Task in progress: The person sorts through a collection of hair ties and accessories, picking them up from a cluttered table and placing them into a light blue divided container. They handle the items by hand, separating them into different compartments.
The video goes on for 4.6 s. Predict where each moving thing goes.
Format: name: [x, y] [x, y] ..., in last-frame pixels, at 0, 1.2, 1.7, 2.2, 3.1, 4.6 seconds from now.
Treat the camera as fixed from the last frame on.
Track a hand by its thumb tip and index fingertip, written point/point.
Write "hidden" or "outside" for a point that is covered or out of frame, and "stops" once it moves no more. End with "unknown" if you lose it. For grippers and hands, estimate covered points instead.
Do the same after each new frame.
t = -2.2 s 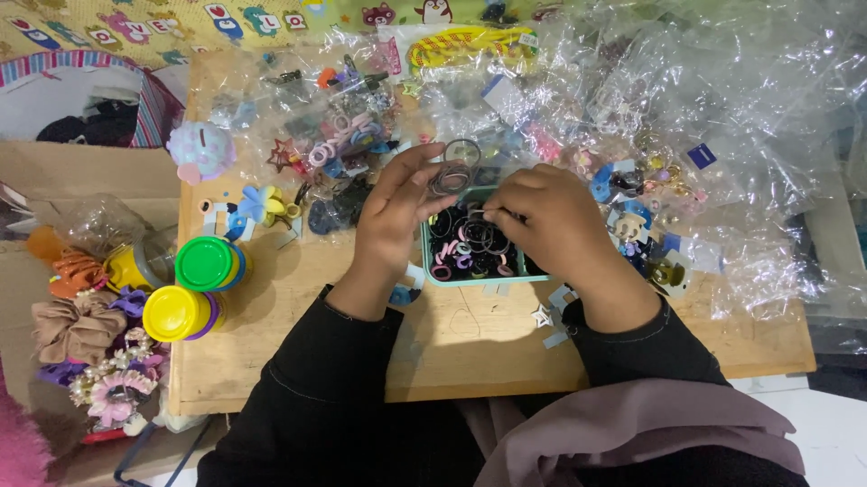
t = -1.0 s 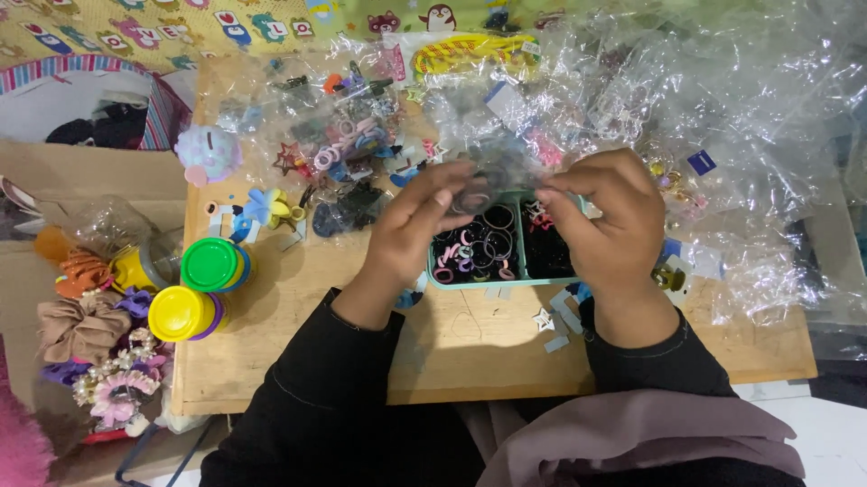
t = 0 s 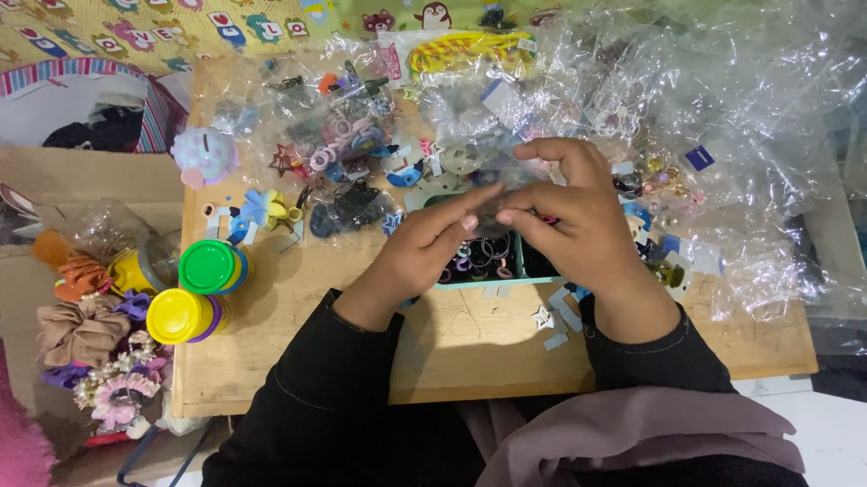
small clear plastic bag of hair ties: [490, 203] [477, 182] [467, 180] [446, 165] [492, 176] [500, 210]
left hand: [467, 216]/[495, 182] [431, 187]/[461, 150] [423, 182]/[450, 148] [401, 167]/[420, 132] [457, 203]/[483, 167] [475, 222]/[498, 184]
right hand: [500, 208]/[504, 209] [556, 187]/[568, 151] [523, 223]/[510, 218] [458, 233]/[459, 232] [557, 168]/[552, 158] [505, 194]/[505, 184]

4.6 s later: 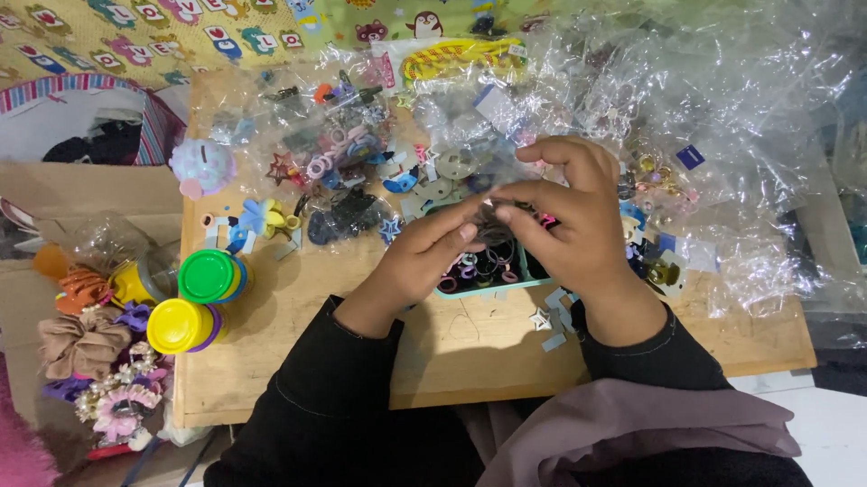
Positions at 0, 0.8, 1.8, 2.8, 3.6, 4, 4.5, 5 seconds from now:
small clear plastic bag of hair ties: [493, 216] [469, 188] [465, 191] [464, 191] [494, 191] [491, 209] [442, 179] [451, 186]
thin dark hair tie: hidden hidden hidden hidden [524, 183] [497, 206] hidden hidden
left hand: [470, 229]/[491, 191] [428, 189]/[446, 153] [428, 188]/[447, 157] [427, 186]/[448, 157] [459, 213]/[481, 178] [468, 224]/[492, 188] [399, 178]/[422, 140] [410, 182]/[434, 147]
right hand: [497, 201]/[498, 192] [529, 189]/[533, 187] [481, 237]/[484, 245] [480, 245]/[477, 242] [539, 180]/[540, 171] [509, 198]/[512, 187] [511, 224]/[507, 226] [480, 267]/[487, 261]

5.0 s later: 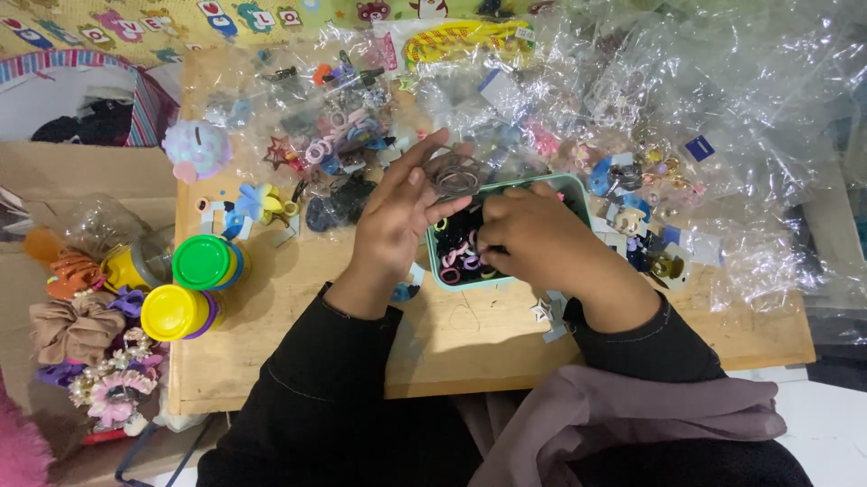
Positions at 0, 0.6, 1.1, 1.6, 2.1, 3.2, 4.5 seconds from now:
small clear plastic bag of hair ties: [457, 174] [496, 186] [504, 206] [454, 164] stops
left hand: [415, 169]/[440, 133] [454, 195]/[483, 162] [470, 217]/[498, 183] [412, 163]/[431, 132] [418, 167]/[439, 133] stops
right hand: [483, 258]/[490, 252] [567, 179]/[571, 168] [536, 179]/[540, 181] [537, 196]/[532, 204] [514, 236]/[516, 214] [498, 217]/[483, 213] [469, 242]/[466, 236]

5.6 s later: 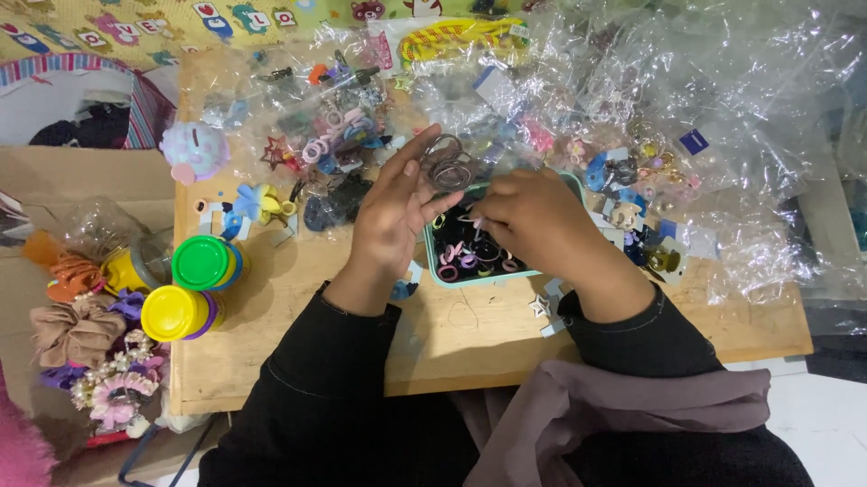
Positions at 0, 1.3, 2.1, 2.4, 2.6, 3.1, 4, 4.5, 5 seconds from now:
small clear plastic bag of hair ties: [448, 164] [448, 162] [450, 164] [464, 167] [480, 173] [486, 190] [458, 169] stops
thin pinkish hair tie: hidden hidden [480, 213] [515, 174] [528, 168] [489, 189] hidden hidden hidden
left hand: [411, 167]/[429, 139] [409, 165]/[426, 135] [409, 166]/[428, 136] [421, 170]/[446, 135] [446, 189]/[467, 154] [454, 198]/[477, 164] [414, 164]/[436, 132] stops
right hand: [484, 221]/[485, 227] [492, 220]/[493, 222] [489, 205]/[490, 207] [531, 174]/[533, 170] [547, 163]/[551, 162] [507, 178]/[511, 161] [489, 221]/[484, 220] [482, 243]/[486, 245] [504, 212]/[503, 209]

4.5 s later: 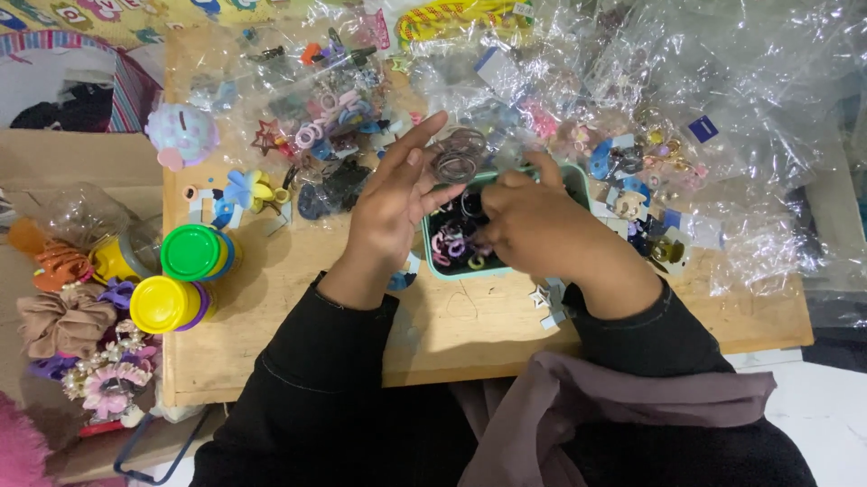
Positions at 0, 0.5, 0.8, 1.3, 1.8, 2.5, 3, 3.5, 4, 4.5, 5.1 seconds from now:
small clear plastic bag of hair ties: [461, 156] [460, 156] [458, 154] [477, 159] [490, 180] [464, 153] [463, 153] [463, 152] [457, 156] [443, 154] [477, 195]
left hand: [415, 151]/[437, 118] [415, 153]/[437, 119] [415, 149]/[437, 115] [432, 167]/[462, 128] [455, 189]/[482, 154] [421, 155]/[448, 120] [419, 153]/[443, 119] [419, 152]/[443, 116] [410, 151]/[437, 114] [405, 147]/[434, 111] [467, 187]/[473, 156]
right hand: [485, 235]/[489, 237] [508, 203]/[507, 200] [482, 222]/[497, 220] [527, 177]/[538, 179] [529, 153]/[540, 156] [490, 189]/[522, 205] [508, 184]/[537, 200] [497, 232]/[496, 233] [496, 203]/[507, 204] [508, 174]/[507, 158] [500, 177]/[493, 177]

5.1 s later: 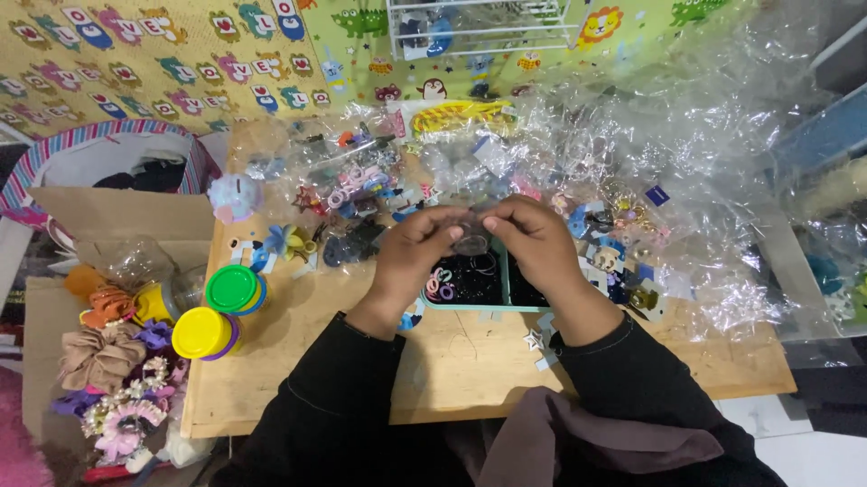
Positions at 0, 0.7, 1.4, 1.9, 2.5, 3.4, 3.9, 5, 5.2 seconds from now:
small clear plastic bag of hair ties: [469, 234] [468, 244] [474, 231] [470, 243] [465, 242] [473, 233] [480, 230] [493, 249] [492, 247]
left hand: [461, 228]/[465, 206] [441, 220]/[458, 210] [456, 228]/[461, 199] [458, 232]/[466, 215] [452, 229]/[460, 208] [459, 232]/[463, 200] [463, 235]/[460, 203] [472, 241]/[477, 222] [474, 247]/[480, 239]
right hand: [485, 219]/[480, 220] [488, 220]/[476, 213] [523, 215]/[488, 194] [480, 227]/[485, 224] [482, 234]/[486, 227] [480, 229]/[479, 219] [468, 252]/[469, 223] [506, 213]/[508, 231] [512, 210]/[512, 230]

